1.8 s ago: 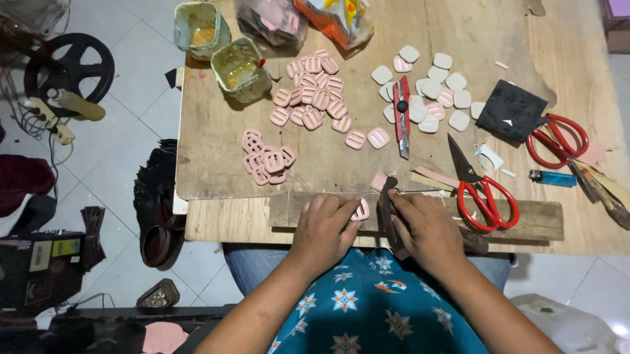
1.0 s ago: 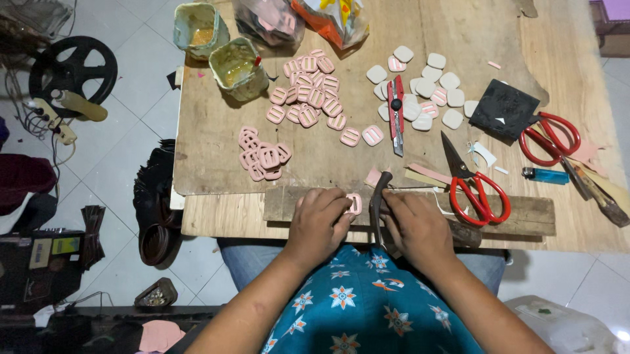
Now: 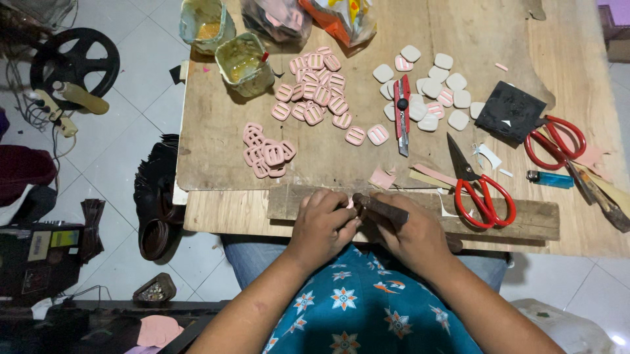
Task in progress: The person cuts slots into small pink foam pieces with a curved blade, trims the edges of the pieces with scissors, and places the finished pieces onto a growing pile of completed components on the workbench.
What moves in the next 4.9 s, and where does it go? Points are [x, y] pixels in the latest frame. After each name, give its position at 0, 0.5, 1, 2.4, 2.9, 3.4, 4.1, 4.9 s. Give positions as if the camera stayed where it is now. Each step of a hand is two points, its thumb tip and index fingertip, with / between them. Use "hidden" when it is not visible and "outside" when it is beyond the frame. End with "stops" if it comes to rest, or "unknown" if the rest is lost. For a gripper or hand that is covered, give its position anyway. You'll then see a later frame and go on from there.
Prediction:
pink slotted buckle piece: [350, 203] [353, 204] [328, 190] [272, 149] stops
pink slotted buckle piece: [355, 136] [355, 136] [355, 136] [357, 143] [348, 156] [339, 170] [338, 166] [336, 163]
curved-blade hammer with wooden handle: [386, 213] [386, 210] [382, 211] [385, 209] [382, 210] [388, 160] [400, 172] [403, 174]
left hand: [358, 226]/[354, 215] [358, 220]/[350, 209] [318, 192]/[326, 185] [361, 151]/[361, 142] [339, 167]/[340, 143] [338, 170]/[337, 155] [335, 166]/[335, 151] [330, 165]/[332, 153]
right hand: [375, 223]/[372, 200] [384, 217]/[384, 189] [382, 220]/[384, 192] [384, 222]/[387, 200] [382, 225]/[383, 196] [380, 171]/[386, 152] [399, 187]/[413, 172] [466, 199]/[486, 182]

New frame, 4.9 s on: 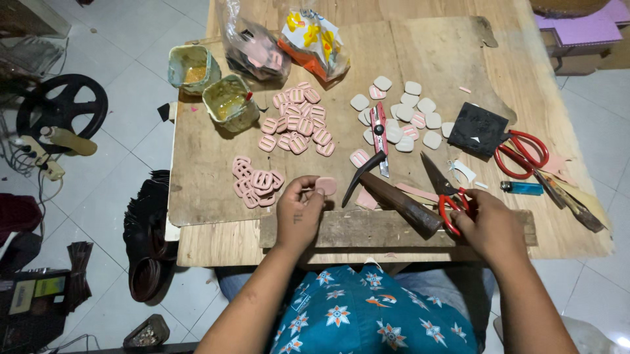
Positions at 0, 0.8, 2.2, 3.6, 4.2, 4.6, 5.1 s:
pink slotted buckle piece: [326, 186] [337, 200] [331, 197] [332, 205] [329, 197] [332, 204] [333, 207]
red-handled scissors: [452, 196] [389, 250] stops
left hand: [320, 189]/[321, 177] [326, 199]/[330, 190] [323, 197]/[324, 186] [319, 196]/[331, 204] [323, 202]/[321, 190] [320, 199]/[325, 205] [323, 202]/[331, 207]
right hand: [455, 212]/[471, 194] [401, 266]/[386, 264] [393, 275]/[390, 266] [389, 268]/[387, 262] stops

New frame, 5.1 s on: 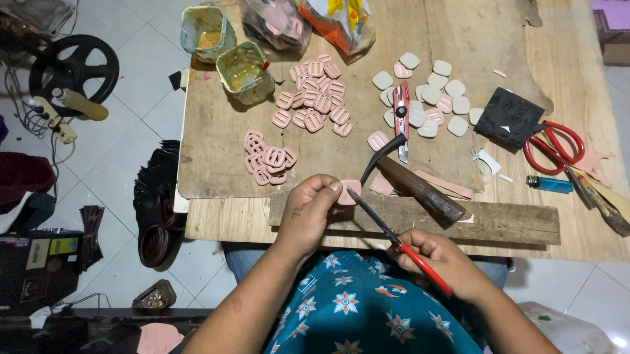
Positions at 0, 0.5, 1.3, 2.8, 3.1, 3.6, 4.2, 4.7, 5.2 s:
pink slotted buckle piece: [348, 192] [348, 189] [350, 188] [349, 193] [337, 190] [343, 197] [348, 197] [341, 192] [363, 210]
curved-blade hammer with wooden handle: [409, 182] [409, 182] [409, 182] [409, 182] [409, 182] [409, 182] [408, 184] [426, 180] [409, 251]
red-handled scissors: [400, 244] [401, 243] [401, 248] [397, 246] [431, 240] [469, 191] [468, 199] stops
left hand: [338, 186]/[346, 191] [341, 186]/[343, 189] [337, 180]/[344, 187] [335, 186]/[342, 194] [324, 185]/[328, 184] [340, 198]/[342, 193] [342, 203]/[347, 191] [333, 196]/[334, 188] [358, 213]/[362, 209]
right hand: [398, 259]/[396, 257] [399, 263]/[399, 255] [398, 263]/[395, 254] [393, 262]/[399, 259] [432, 256]/[448, 233] [473, 210]/[489, 200] [423, 198]/[435, 179] [427, 216]/[440, 191] [391, 250]/[396, 235]

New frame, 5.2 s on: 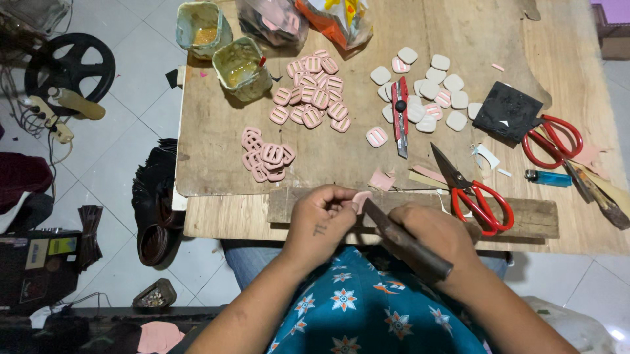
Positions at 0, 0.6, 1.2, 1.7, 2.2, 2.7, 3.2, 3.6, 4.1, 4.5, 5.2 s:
pink slotted buckle piece: [361, 202] [370, 220] [363, 198] [374, 222] [370, 211] [373, 222] [355, 206] [354, 206] [354, 205] [356, 207] [355, 210]
curved-blade hammer with wooden handle: [408, 241] [412, 250] [417, 231] [418, 232] [404, 260] [408, 258] [417, 210] [398, 208] [380, 221] [402, 215] [394, 215]
left hand: [356, 205]/[361, 201] [357, 218]/[361, 214] [358, 209]/[357, 205] [363, 220]/[367, 213] [363, 221]/[366, 218] [360, 221]/[362, 219] [352, 224]/[351, 215] [353, 220]/[349, 214] [347, 221]/[345, 215] [364, 223]/[352, 204] [356, 224]/[351, 199]
right hand: [390, 241]/[394, 226] [374, 247]/[393, 235] [388, 223]/[410, 217] [391, 225]/[405, 216] [380, 253]/[393, 242] [374, 254]/[399, 244] [410, 225]/[423, 201] [391, 222]/[391, 204] [378, 237]/[369, 210] [396, 229]/[391, 216] [392, 228]/[386, 204]

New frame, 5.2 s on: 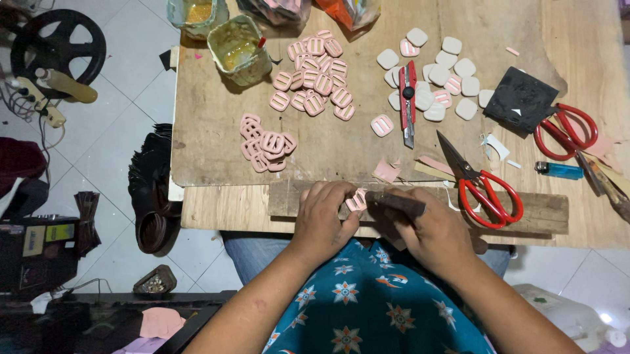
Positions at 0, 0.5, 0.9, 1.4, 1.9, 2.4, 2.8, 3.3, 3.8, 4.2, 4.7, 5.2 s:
pink slotted buckle piece: [356, 201] [357, 198] [342, 181] [360, 192] [361, 197] [366, 205] [362, 198] [369, 207] [360, 207] [358, 213] [363, 217] [365, 212]
curved-blade hammer with wooden handle: [397, 207] [405, 203] [429, 212] [421, 242] [407, 249] [406, 246] [402, 250] [399, 247] [407, 239] [405, 246] [400, 253] [400, 247]
left hand: [357, 214]/[353, 189] [357, 210]/[349, 188] [335, 183]/[341, 173] [350, 198]/[355, 180] [354, 196]/[359, 183] [356, 205]/[362, 190] [352, 200]/[357, 195] [359, 212]/[367, 198] [357, 212]/[361, 203] [358, 215]/[363, 207] [361, 216]/[367, 211] [356, 214]/[363, 209]
right hand: [394, 220]/[388, 195] [400, 217]/[396, 197] [420, 231]/[429, 205] [396, 241]/[399, 216] [395, 247]/[389, 215] [395, 252]/[385, 226] [392, 252]/[384, 221] [384, 252]/[375, 218] [382, 241]/[383, 221] [380, 251]/[381, 226] [381, 259]/[381, 225] [379, 248]/[379, 226]

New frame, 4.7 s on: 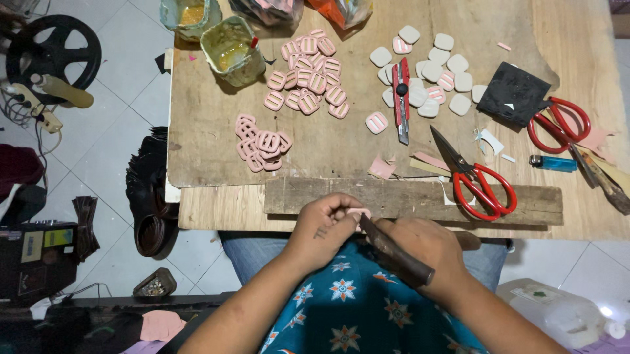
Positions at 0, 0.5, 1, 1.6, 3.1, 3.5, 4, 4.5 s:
pink slotted buckle piece: [359, 216] [360, 212] [359, 208] [352, 198] [353, 199] [351, 200] stops
curved-blade hammer with wooden handle: [396, 251] [396, 245] [391, 255] [403, 207] [391, 221] [378, 208] [379, 209] [379, 198]
left hand: [357, 216]/[363, 211] [352, 213]/[358, 208] [352, 208]/[357, 202] [346, 214]/[344, 203] [351, 215]/[345, 209] stops
right hand: [377, 258]/[377, 224] [375, 246]/[374, 225] [376, 257]/[377, 234] [390, 217]/[391, 193] [378, 229]/[375, 208] [372, 220]/[363, 198] [370, 220]/[361, 199] [365, 208]/[359, 187]

